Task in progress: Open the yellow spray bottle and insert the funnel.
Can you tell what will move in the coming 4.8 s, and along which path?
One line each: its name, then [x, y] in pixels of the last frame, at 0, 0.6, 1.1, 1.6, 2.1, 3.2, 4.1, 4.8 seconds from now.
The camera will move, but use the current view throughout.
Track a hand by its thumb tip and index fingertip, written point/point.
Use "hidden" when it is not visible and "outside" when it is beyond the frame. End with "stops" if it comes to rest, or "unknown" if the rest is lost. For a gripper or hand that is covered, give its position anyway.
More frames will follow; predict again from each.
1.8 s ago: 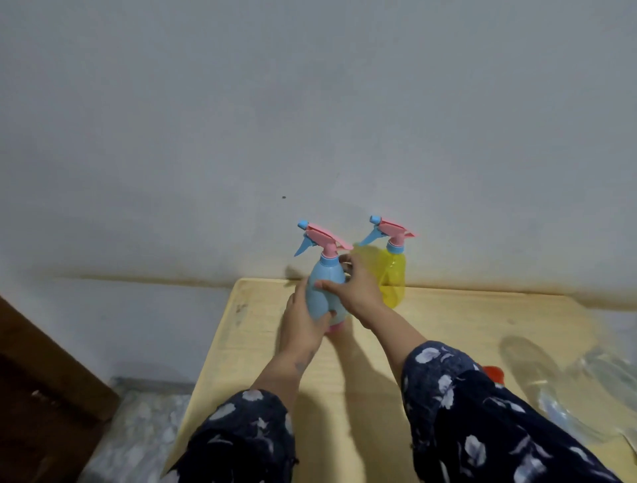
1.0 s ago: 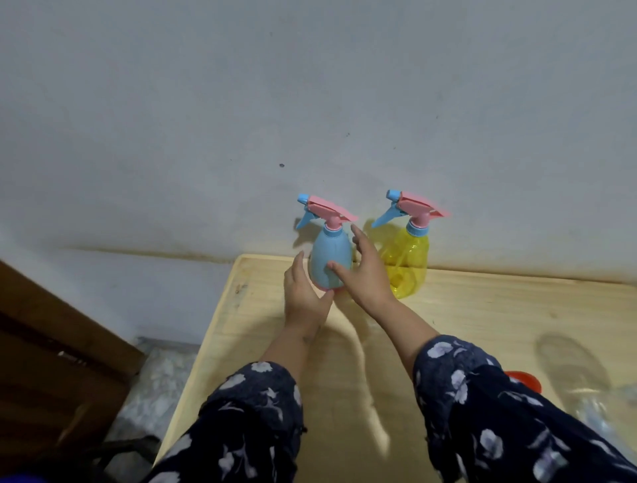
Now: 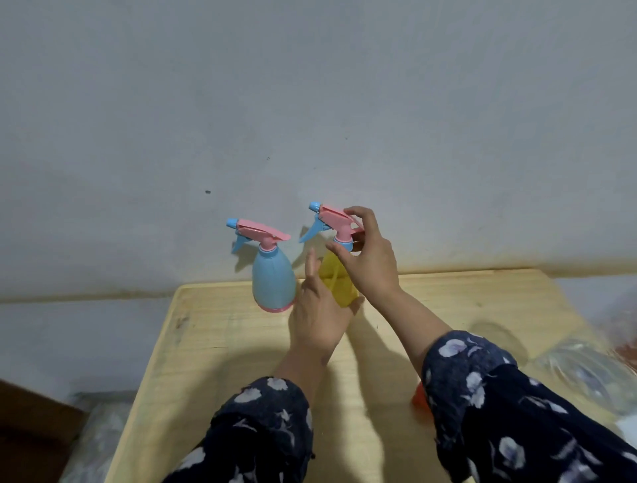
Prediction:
yellow translucent bottle: [338, 276] [290, 435] outside outside outside [315, 467] [353, 427] [398, 466]
pink and blue spray head with tube: [336, 220] [288, 313] [255, 413] [290, 439] [359, 381] [379, 401] [411, 409] [411, 409]
red funnel: [420, 398] [420, 398] [420, 398] [420, 398] [420, 398] [420, 398] [472, 383] [424, 326]
left hand: [361, 296]/[310, 247] [333, 410]/[241, 324] outside/[186, 443] outside/[239, 434] outside/[298, 398] [347, 443]/[286, 368] [385, 418]/[319, 336] [435, 454]/[381, 354]
right hand: [328, 242]/[345, 212] [275, 334]/[293, 294] [286, 448]/[284, 354] [289, 478]/[315, 378] [350, 418]/[369, 330] [390, 424]/[384, 375] [441, 390]/[484, 368] [430, 328]/[465, 289]

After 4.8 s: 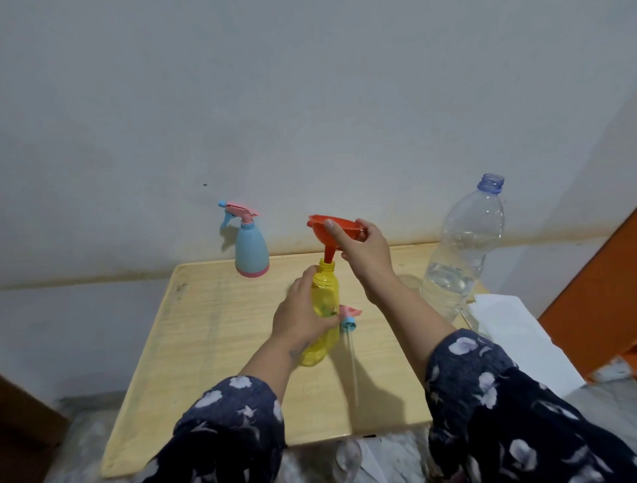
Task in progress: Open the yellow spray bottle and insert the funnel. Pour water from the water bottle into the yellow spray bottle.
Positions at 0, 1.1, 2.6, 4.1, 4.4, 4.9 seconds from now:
yellow translucent bottle: [323, 311] [310, 323] [311, 333] stops
red funnel: [332, 232] [306, 280] stops
clear plastic water bottle: [463, 249] [463, 249] [440, 339] [450, 332] [451, 328] [454, 322]
left hand: [348, 312]/[317, 264] [332, 323]/[296, 288] [323, 327]/[302, 311] [321, 329]/[295, 303] stops
right hand: [328, 220]/[358, 217] [437, 272]/[495, 255] [396, 341]/[383, 258] [415, 342]/[381, 257] [414, 341]/[378, 255] [419, 331]/[384, 246]

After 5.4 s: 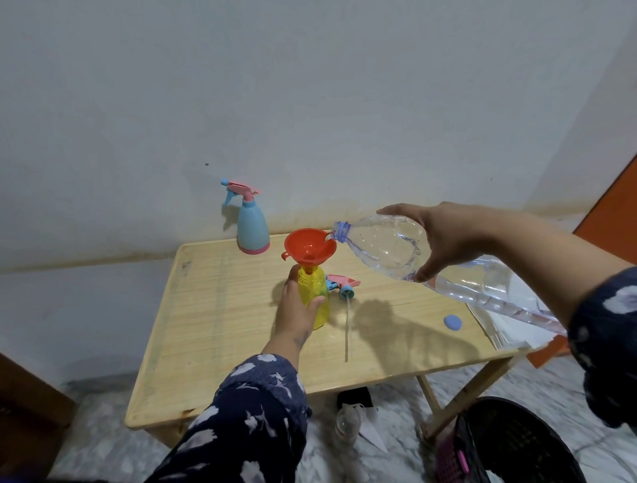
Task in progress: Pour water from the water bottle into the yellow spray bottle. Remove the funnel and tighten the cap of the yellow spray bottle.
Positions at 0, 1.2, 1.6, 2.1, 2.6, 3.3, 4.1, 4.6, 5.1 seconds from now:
red funnel: [310, 248] [310, 248] [310, 248] [310, 248] [310, 248] [309, 248] [311, 242] [316, 230] [342, 250]
clear plastic water bottle: [446, 271] [428, 288] [425, 248] [415, 208] [415, 208] [408, 203] stops
right hand: [414, 281]/[381, 208] [391, 290]/[379, 213] [399, 238]/[442, 183] [395, 209]/[444, 179] [392, 215]/[449, 184] [288, 268]/[332, 226] [292, 260]/[327, 222] [302, 240]/[340, 210] [327, 248]/[361, 238]

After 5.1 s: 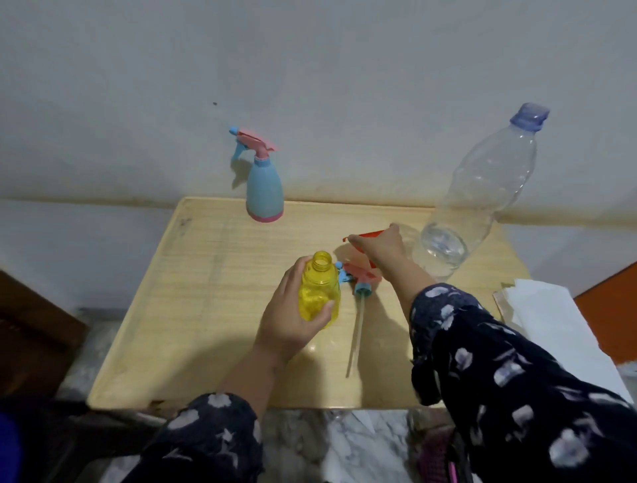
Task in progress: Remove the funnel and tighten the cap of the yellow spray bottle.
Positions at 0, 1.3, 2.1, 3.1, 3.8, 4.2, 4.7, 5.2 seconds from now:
yellow translucent bottle: [320, 292] [296, 277] [274, 305] [282, 291] [291, 279] [308, 273] [319, 270] [320, 285]
pink and blue spray head with tube: [359, 273] [358, 191] [316, 91] [315, 186] [318, 177] [326, 173] [334, 167] [340, 187]
red funnel: [367, 237] [362, 249] stops
left hand: [331, 302]/[312, 257] [317, 278]/[294, 223] [301, 308]/[278, 242] [310, 291]/[287, 219] [321, 273]/[290, 208] [336, 263]/[302, 204] [353, 281]/[309, 210] [351, 288]/[301, 233]
right hand: [349, 234]/[393, 226] [351, 205]/[363, 188] [304, 112]/[334, 85] [289, 209]/[306, 141] [292, 198]/[306, 133] [307, 200]/[310, 135] [320, 193]/[320, 135] [307, 185]/[359, 140]

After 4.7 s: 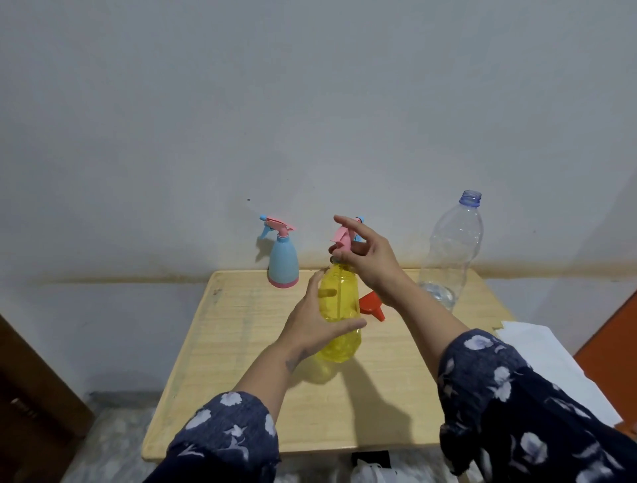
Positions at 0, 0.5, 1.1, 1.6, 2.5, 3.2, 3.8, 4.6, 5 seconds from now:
yellow translucent bottle: [339, 311] [341, 324] outside outside outside [330, 316] [332, 262] [331, 256] [336, 259]
pink and blue spray head with tube: [344, 237] [349, 250] [424, 408] [443, 453] [374, 402] [334, 245] [332, 221] stops
left hand: [366, 316]/[328, 269] [364, 325]/[322, 286] [307, 405]/[309, 392] [299, 444]/[305, 429] [319, 450]/[311, 449] [348, 330]/[317, 298] [333, 273]/[322, 248] [343, 271]/[341, 261] [463, 260]/[427, 231]
right hand: [337, 254]/[334, 217] [327, 250]/[359, 219] [407, 385]/[404, 386] [421, 427]/[414, 421] [355, 391]/[345, 375] [309, 296]/[331, 285] [322, 252]/[337, 238] [371, 287]/[363, 270] [474, 358]/[457, 349]

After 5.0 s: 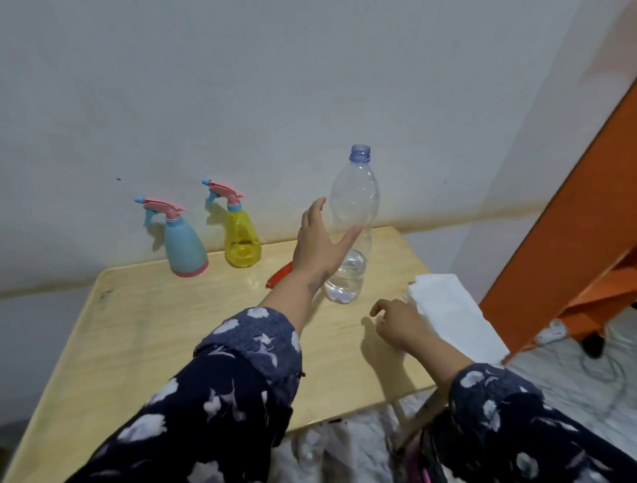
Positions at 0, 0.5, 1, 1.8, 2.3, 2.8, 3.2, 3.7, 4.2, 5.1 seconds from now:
red funnel: [280, 276] [280, 276] [280, 276] [280, 276] [280, 276] [280, 276] [286, 278] [295, 281] [302, 266] [347, 243]
clear plastic water bottle: [352, 225] [353, 222] [355, 224] [356, 224] [359, 226] [358, 225] [353, 226] [352, 221] [356, 215] [393, 171]
blue bottle cap: hidden [402, 343] [401, 209] [358, 148] [363, 150] [359, 152] [355, 153] [362, 156] [376, 151] [404, 119]
left hand: [358, 225]/[323, 196] [376, 204]/[337, 169] [372, 208]/[337, 169] [370, 206]/[335, 168] [374, 205]/[335, 167] [373, 205]/[335, 169] [366, 234]/[322, 175] [288, 290]/[306, 267] [303, 269]/[312, 250] [357, 247]/[340, 229]
right hand: [384, 321]/[370, 314] [403, 344]/[392, 338] [395, 213]/[397, 200] [348, 152]/[358, 150] [342, 145]/[360, 147] [350, 153]/[352, 149] [363, 161]/[368, 149] [324, 264]/[368, 226] [329, 257]/[368, 228] [374, 215]/[399, 189]

